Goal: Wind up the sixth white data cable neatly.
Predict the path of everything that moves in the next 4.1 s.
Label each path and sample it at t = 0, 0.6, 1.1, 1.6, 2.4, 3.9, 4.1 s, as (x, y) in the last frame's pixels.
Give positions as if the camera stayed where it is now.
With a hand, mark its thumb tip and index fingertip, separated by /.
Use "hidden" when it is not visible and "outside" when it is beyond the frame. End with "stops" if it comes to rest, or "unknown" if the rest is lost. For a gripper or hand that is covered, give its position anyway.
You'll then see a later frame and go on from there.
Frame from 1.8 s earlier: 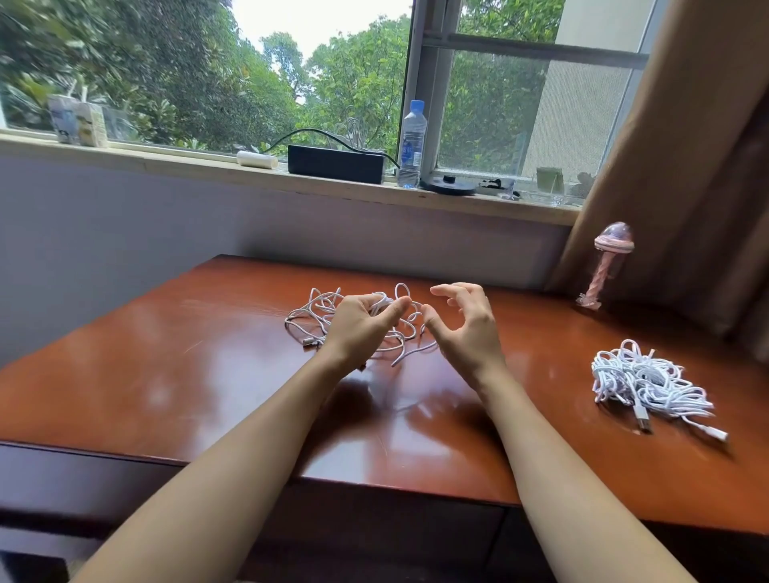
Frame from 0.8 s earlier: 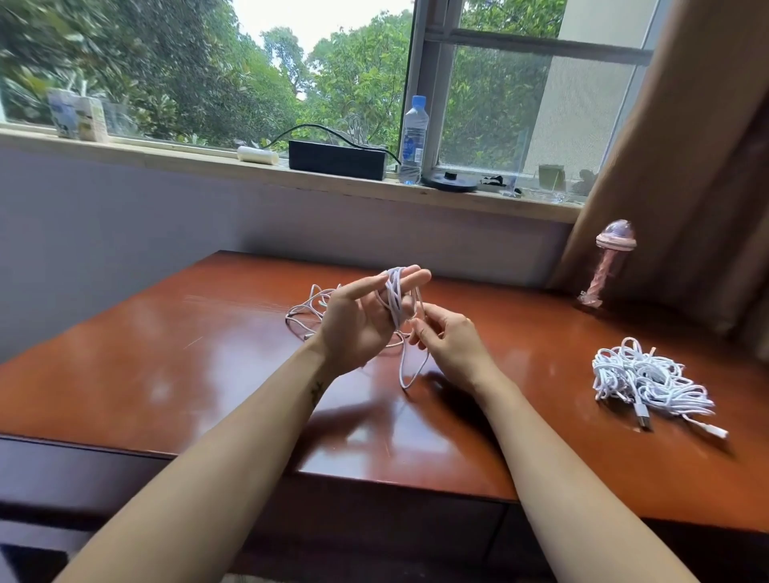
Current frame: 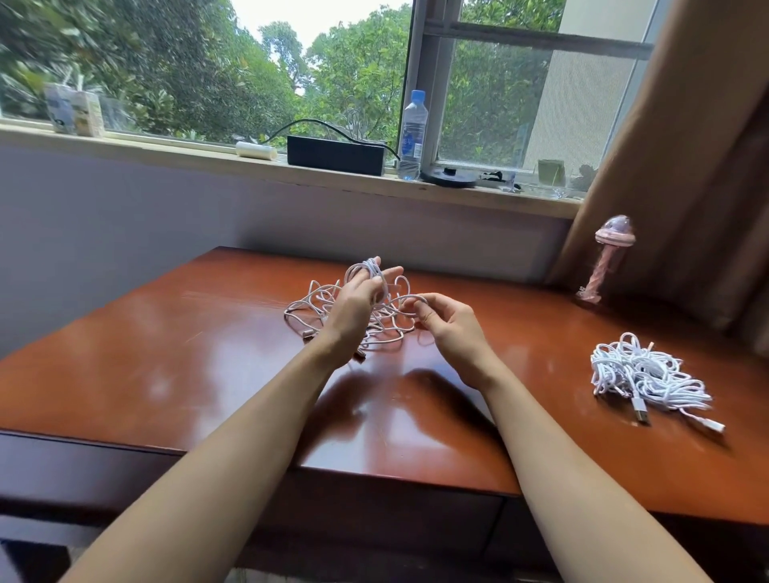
white data cable: (373, 276) (389, 293) (391, 303) (397, 320) (389, 322) (408, 313) (410, 312)
left hand: (383, 285)/(400, 282) (400, 312)/(392, 311) (406, 306)/(385, 322) (395, 304)/(401, 327) (385, 302)/(387, 328) (403, 291)/(406, 292) (407, 296)/(407, 289)
right hand: (414, 305)/(404, 304) (418, 312)/(407, 311) (420, 299)/(434, 304) (414, 304)/(415, 300) (405, 333)/(402, 321) (414, 305)/(409, 308) (415, 304)/(410, 306)

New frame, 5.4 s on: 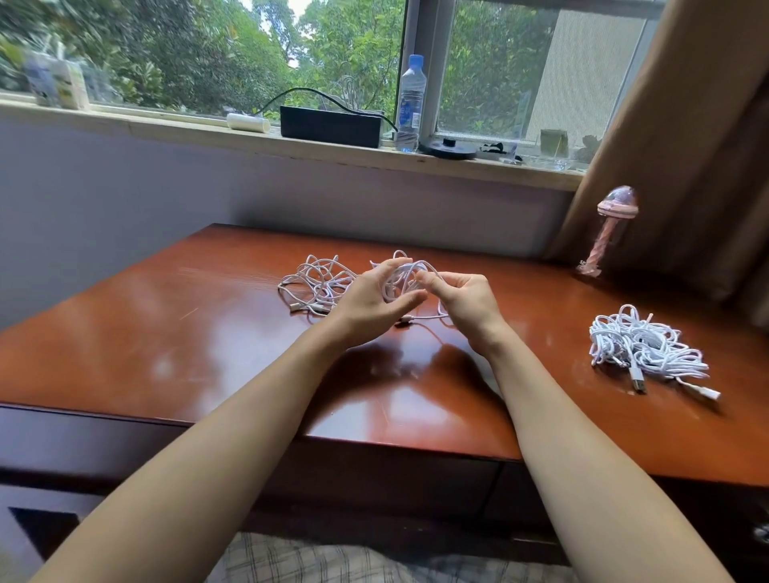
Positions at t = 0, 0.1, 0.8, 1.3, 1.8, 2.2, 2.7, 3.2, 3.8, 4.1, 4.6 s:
white data cable: (406, 280) (406, 281) (413, 278) (411, 274) (412, 273) (412, 276) (394, 269) (382, 262) (387, 286) (411, 295) (425, 303)
left hand: (424, 293)/(413, 264) (417, 297)/(413, 263) (400, 276)/(413, 269) (398, 269)/(415, 266) (399, 268)/(409, 258) (401, 267)/(418, 266) (375, 253)/(388, 262) (361, 247)/(369, 245) (380, 270)/(391, 262) (397, 290)/(410, 291) (398, 290)/(412, 285)
right hand: (423, 276)/(416, 283) (423, 275)/(417, 282) (427, 273)/(421, 282) (436, 262)/(432, 265) (411, 277)/(411, 285) (406, 285)/(403, 289) (391, 298)/(384, 295) (390, 305)/(374, 296) (402, 282)/(404, 287) (419, 269)/(418, 271) (426, 274)/(424, 269)

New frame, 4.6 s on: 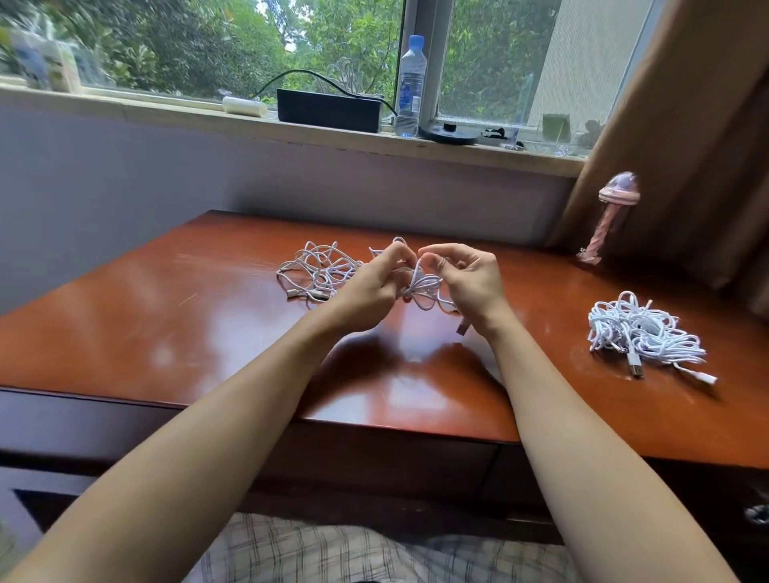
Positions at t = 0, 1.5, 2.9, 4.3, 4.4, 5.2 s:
white data cable: (424, 288) (391, 265) (420, 272) (393, 253) stops
left hand: (397, 276)/(411, 271) (370, 268)/(375, 256) (400, 266)/(410, 258) (387, 259)/(380, 258) stops
right hand: (425, 259)/(423, 255) (397, 289)/(395, 296) (437, 262)/(427, 252) (402, 270)/(403, 267) stops

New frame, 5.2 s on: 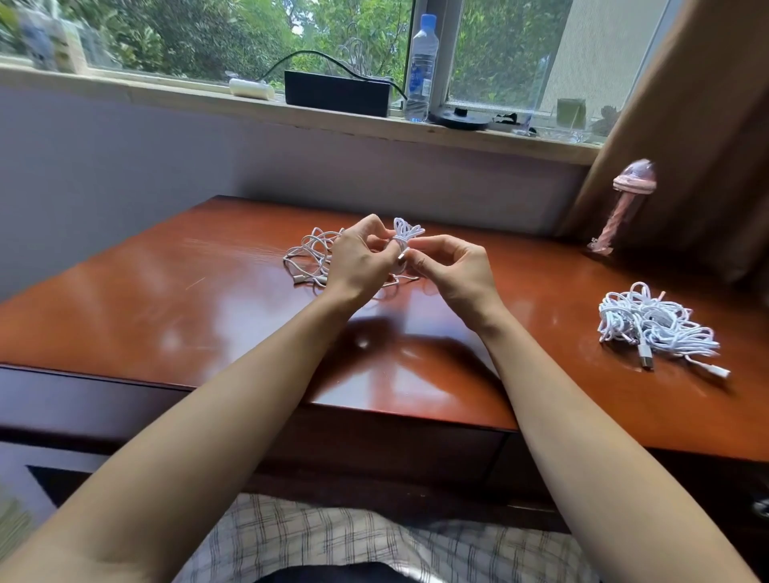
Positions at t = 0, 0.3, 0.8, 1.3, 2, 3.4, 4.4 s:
white data cable: (404, 238) (413, 241) (416, 243) (416, 248) (414, 245) (428, 240) (592, 270)
left hand: (393, 245)/(388, 247) (409, 242)/(399, 246) (408, 250)/(407, 244) (415, 262)/(409, 249) (406, 258)/(401, 247) (416, 245)/(422, 238) (558, 280)/(549, 270)
right hand: (407, 256)/(410, 249) (415, 251)/(421, 247) (421, 251)/(427, 239) (419, 259)/(428, 250) (435, 251)/(431, 231) (432, 250)/(446, 235) (580, 271)/(571, 254)

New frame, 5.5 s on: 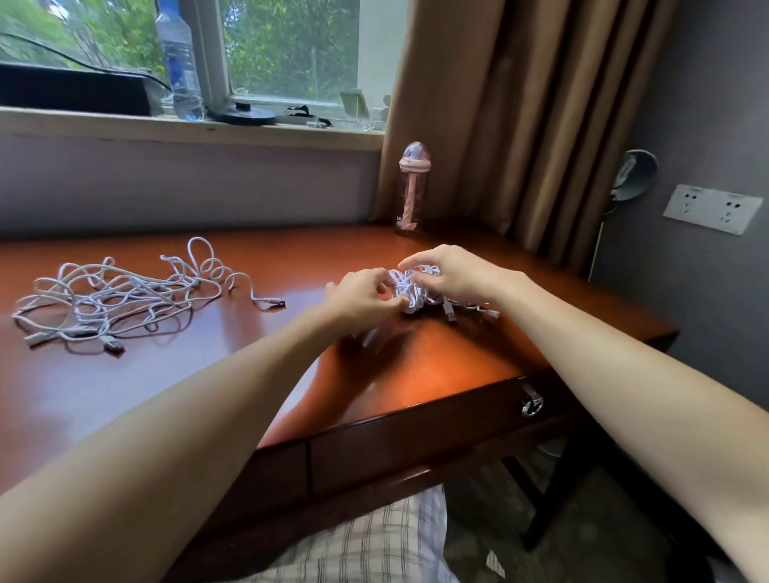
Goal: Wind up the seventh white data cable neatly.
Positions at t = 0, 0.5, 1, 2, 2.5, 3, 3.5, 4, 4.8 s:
white data cable: (407, 290) (371, 297) stops
white data cable: (210, 272) (210, 272) (210, 272) (212, 263) (207, 260) (223, 257) (250, 240) (240, 183) (249, 115)
tangle of white cables: (102, 303) (102, 303) (102, 303) (52, 307) outside outside stops
left hand: (405, 297)/(394, 286) (369, 291)/(361, 268) (262, 288)/(262, 263) (182, 302)/(180, 300) (140, 302)/(144, 293) (205, 279)/(182, 265) (221, 234)/(225, 236) (191, 209)/(194, 213) (137, 68)/(147, 89)
right hand: (412, 279)/(401, 271) (386, 274)/(373, 258) (284, 283)/(271, 265) (244, 293)/(246, 288) (261, 284)/(252, 275) (255, 281)/(242, 275) (235, 248)/(240, 213) (246, 162)/(253, 172) (271, 92)/(270, 123)

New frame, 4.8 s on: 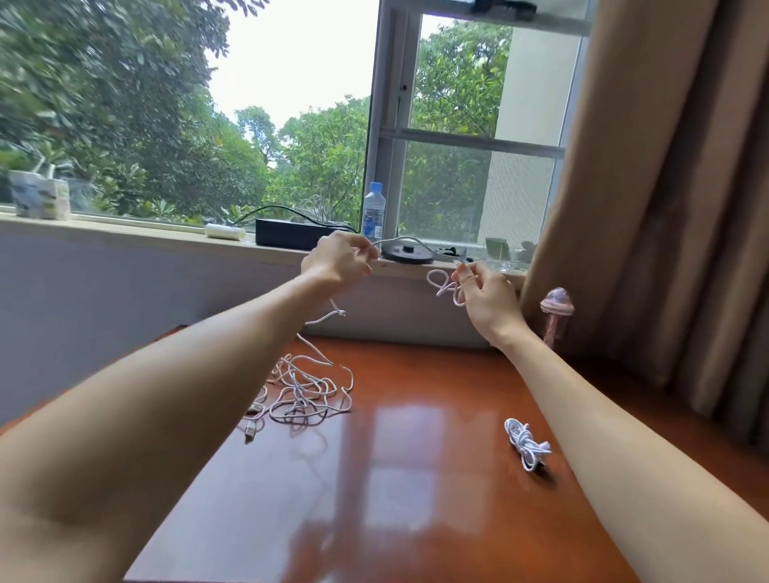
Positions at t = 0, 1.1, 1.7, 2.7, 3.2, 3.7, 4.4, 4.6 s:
white data cable: (433, 270) (370, 392) (377, 387) (384, 398) (381, 398) (382, 402) (360, 390) (366, 397)
left hand: (375, 246)/(377, 258) (320, 357)/(331, 350) (366, 395)/(373, 391) (369, 420)/(383, 413) (370, 396)/(378, 387) (354, 362)/(367, 358) (339, 359)/(349, 348) (340, 360)/(350, 349)
right hand: (461, 263)/(454, 282) (405, 388)/(378, 381) (392, 385)/(387, 375) (389, 390)/(387, 373) (382, 387)/(378, 380) (386, 378)/(377, 409) (375, 399)/(373, 398) (370, 408)/(375, 406)

